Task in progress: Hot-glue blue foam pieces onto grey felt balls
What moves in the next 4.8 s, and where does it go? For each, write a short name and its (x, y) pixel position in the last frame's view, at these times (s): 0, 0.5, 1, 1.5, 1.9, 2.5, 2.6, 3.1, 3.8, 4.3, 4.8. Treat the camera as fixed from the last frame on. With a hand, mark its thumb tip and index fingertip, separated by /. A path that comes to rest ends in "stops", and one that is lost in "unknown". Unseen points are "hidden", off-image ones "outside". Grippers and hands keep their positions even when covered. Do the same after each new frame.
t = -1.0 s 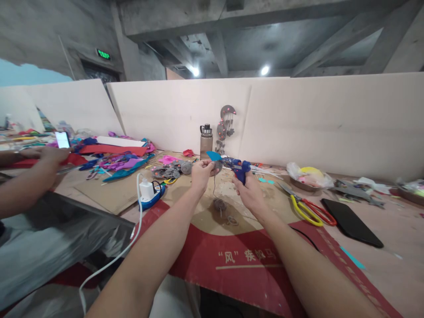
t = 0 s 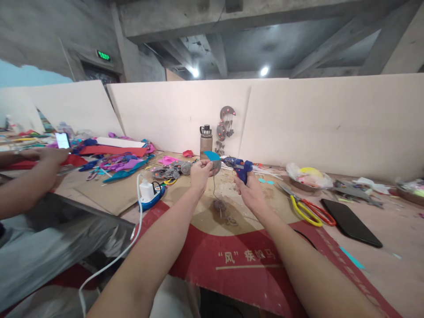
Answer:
blue hot glue gun: (242, 167) (246, 167) (243, 188) stops
grey felt ball with blue foam piece: (213, 161) (212, 161) (219, 160) (229, 164) stops
left hand: (213, 162)/(211, 163) (212, 161)/(209, 164) (219, 164)/(216, 164) (228, 168)/(226, 167) (230, 168)/(228, 169) (231, 169)/(229, 172) (231, 170)/(229, 172) (231, 169)/(229, 172) (228, 170)/(227, 170) stops
right hand: (237, 177)/(237, 173) (240, 176)/(241, 174) (243, 181)/(250, 184) (235, 173)/(237, 176) (241, 171)/(240, 173) (243, 171)/(240, 172) (243, 170)/(240, 172) (242, 170)/(239, 173) (239, 172)/(240, 176) (240, 172)/(238, 173) (239, 174)/(240, 176)

